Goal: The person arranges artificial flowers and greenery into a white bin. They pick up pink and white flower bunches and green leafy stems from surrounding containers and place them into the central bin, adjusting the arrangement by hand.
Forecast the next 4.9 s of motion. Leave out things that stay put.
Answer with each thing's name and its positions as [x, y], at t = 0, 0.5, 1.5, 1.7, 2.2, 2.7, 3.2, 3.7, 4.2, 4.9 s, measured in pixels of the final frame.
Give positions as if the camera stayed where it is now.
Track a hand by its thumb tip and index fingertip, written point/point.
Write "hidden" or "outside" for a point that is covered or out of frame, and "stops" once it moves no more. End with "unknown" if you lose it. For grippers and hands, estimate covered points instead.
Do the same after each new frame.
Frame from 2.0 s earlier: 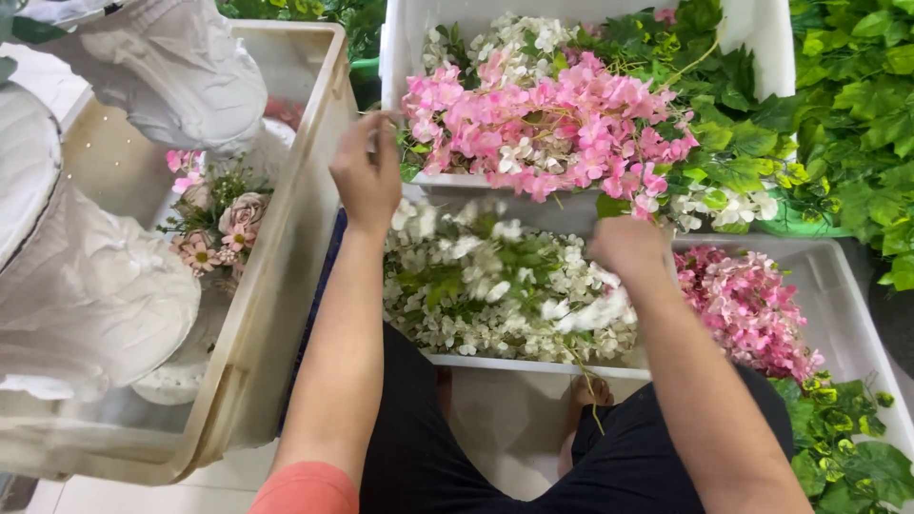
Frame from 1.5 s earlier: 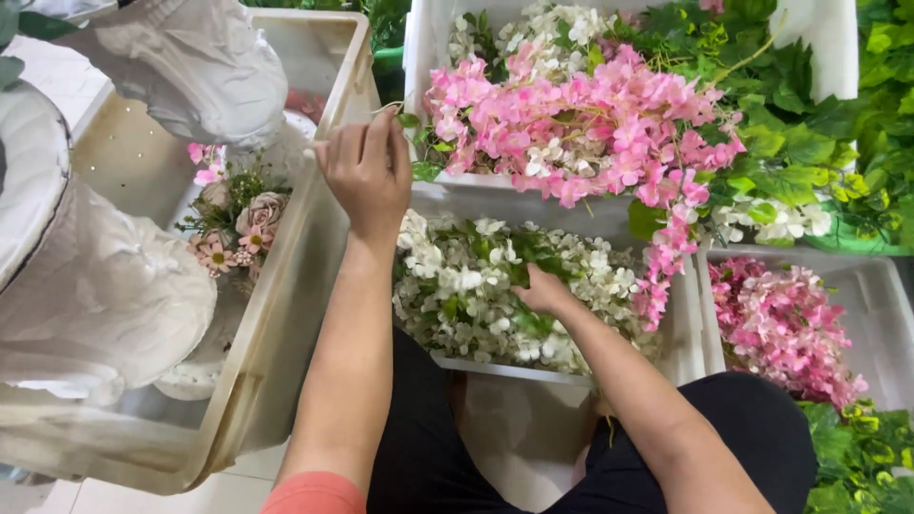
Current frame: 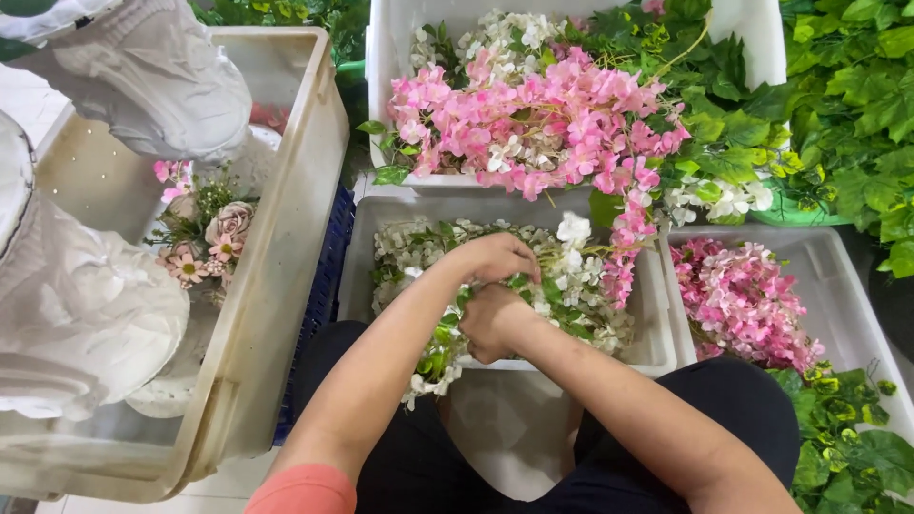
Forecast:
white artificial flower spray with green leaves and long stem: [507, 293] [484, 230] [524, 224] [524, 224] [538, 222] [580, 212] [582, 195] [573, 114] [575, 82] [605, 180]
left hand: [539, 268]/[539, 279] [480, 190]/[486, 195] [488, 201]/[497, 191] [481, 205]/[488, 206] [489, 187]/[496, 190] [451, 159]/[464, 166] [489, 164]/[496, 145] outside [522, 40]/[520, 21] [505, 254]/[485, 262]
right hand: [475, 345]/[483, 333] [496, 299]/[503, 291] [547, 190]/[536, 197] [553, 190]/[545, 190] [590, 170]/[585, 161] [657, 146]/[636, 150] [629, 158]/[628, 162] [627, 41]/[611, 65] [608, 3]/[595, 20] [694, 92]/[677, 87]

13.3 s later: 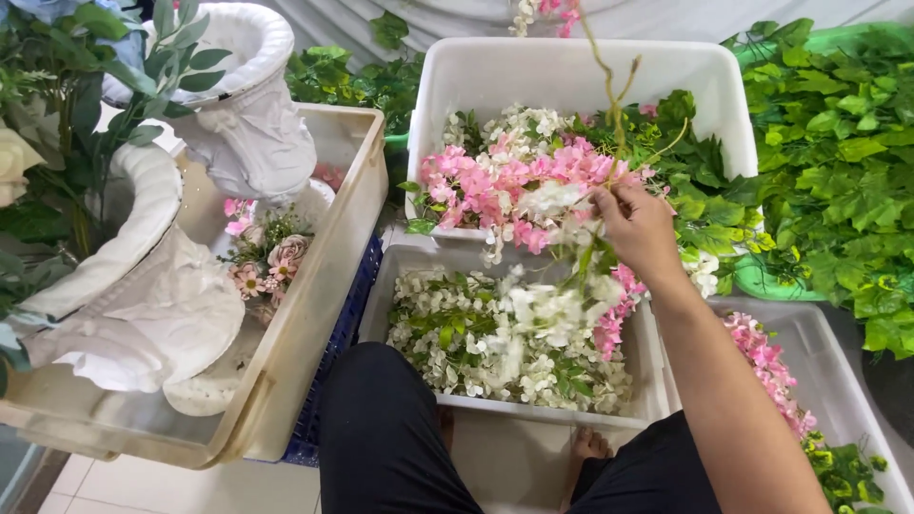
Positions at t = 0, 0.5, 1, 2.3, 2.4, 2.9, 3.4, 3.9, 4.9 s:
white artificial flower spray with green leaves and long stem: [578, 250] [600, 252] [599, 251] [551, 247] [547, 249] [539, 254] [541, 257] [543, 262] [556, 256]
right hand: [598, 191]/[590, 200] [619, 202]/[620, 226] [624, 206]/[625, 228] [566, 233]/[566, 227] [567, 238]/[566, 229] [561, 242]/[560, 234] [551, 241]/[550, 229] [563, 232]/[561, 229] [582, 216]/[575, 226]

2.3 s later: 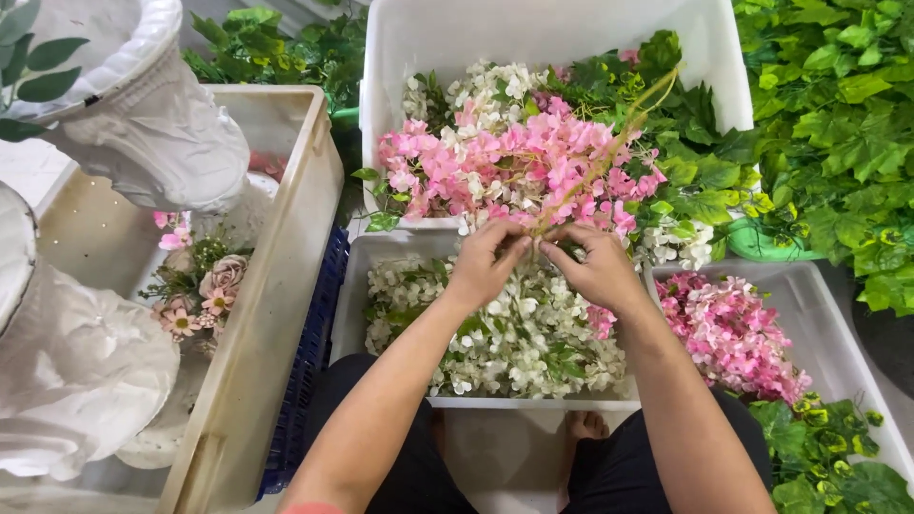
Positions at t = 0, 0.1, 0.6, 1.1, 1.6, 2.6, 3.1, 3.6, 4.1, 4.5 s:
white artificial flower spray with green leaves and long stem: [531, 271] [527, 274] [518, 282] [521, 287] [523, 291] [538, 283] [532, 284] [539, 280] [547, 279] [564, 281]
left hand: [525, 239]/[524, 233] [514, 231]/[518, 229] [507, 238]/[513, 235] [515, 248]/[525, 249] [511, 273]/[504, 268] [513, 302]/[498, 289] [495, 262]/[493, 237] [485, 236]/[476, 228] [486, 256]/[482, 264] [472, 235]/[474, 248]
right hand: [548, 253]/[547, 244] [550, 259]/[548, 247] [543, 264]/[542, 251] [531, 268]/[529, 252] [545, 253]/[542, 248] [566, 232]/[558, 245] [549, 249]/[553, 247] [560, 235]/[542, 235] [575, 234]/[580, 238] [594, 220]/[588, 243]

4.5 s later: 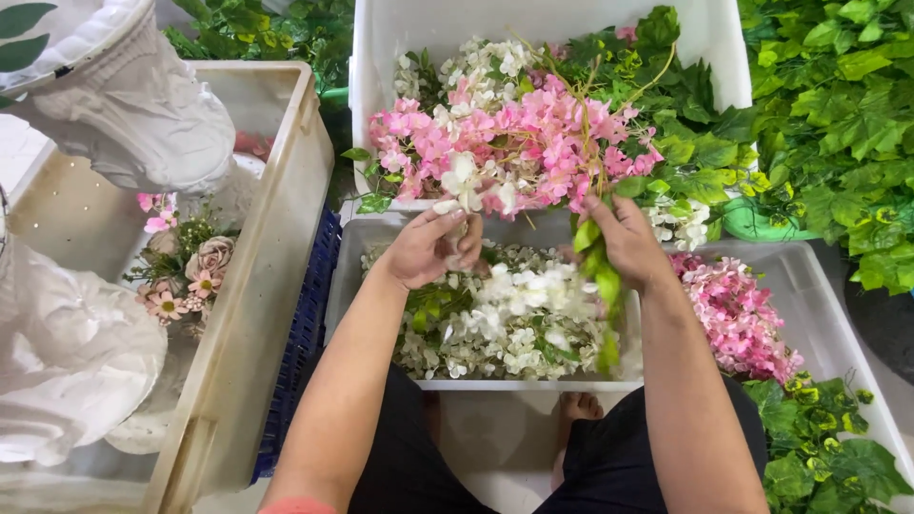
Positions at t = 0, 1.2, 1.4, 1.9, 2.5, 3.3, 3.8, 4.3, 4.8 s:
white artificial flower spray with green leaves and long stem: [557, 257] [507, 263] [512, 268] [514, 266] [513, 271] [484, 260] [489, 247] [484, 239] [506, 255]
left hand: [463, 211]/[465, 223] [495, 226]/[499, 222] [501, 236]/[501, 228] [502, 237]/[499, 229] [517, 244]/[517, 232] [482, 216]/[492, 215] [465, 213]/[461, 216] [438, 195]/[441, 188] [482, 207]/[481, 188]
right hand: [588, 195]/[581, 219] [533, 236]/[529, 235] [531, 238]/[523, 237] [533, 247]/[528, 244] [520, 247]/[540, 253] [566, 251]/[560, 243] [579, 238]/[605, 234] [595, 240]/[602, 228] [544, 216]/[532, 243]

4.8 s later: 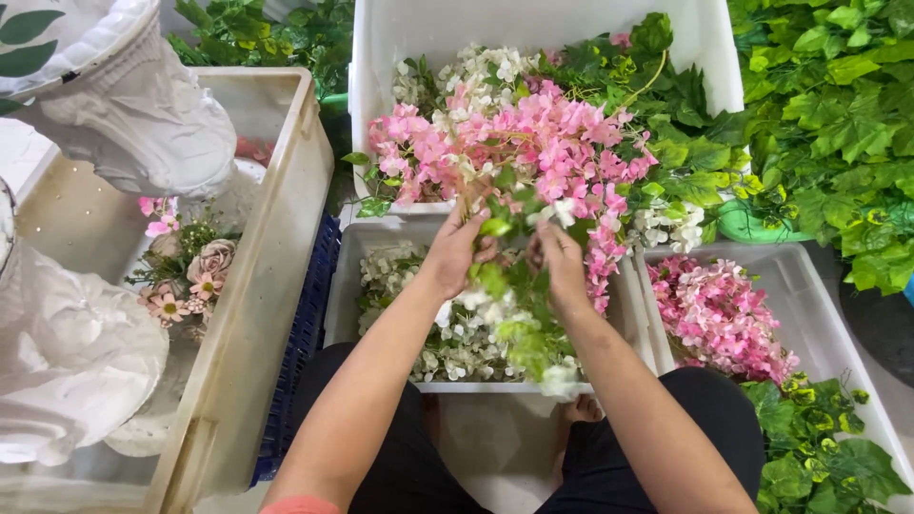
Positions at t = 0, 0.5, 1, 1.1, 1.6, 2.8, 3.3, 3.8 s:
white artificial flower spray with green leaves and long stem: [507, 257] [499, 250] [472, 232] [465, 226] [479, 204] [528, 268] [536, 319] [542, 341]
left hand: [483, 210]/[483, 191] [512, 224]/[496, 194] [452, 198]/[453, 202] [434, 189]/[436, 185] [430, 195]/[435, 185] [518, 253]/[511, 234] [513, 279]/[495, 275] [538, 306]/[526, 282]
right hand: [544, 219]/[533, 245] [498, 265]/[500, 268] [532, 232]/[533, 211] [536, 228]/[548, 216] [589, 227]/[585, 221] [543, 240]/[528, 236] [553, 296]/[547, 268] [558, 298]/[572, 266]

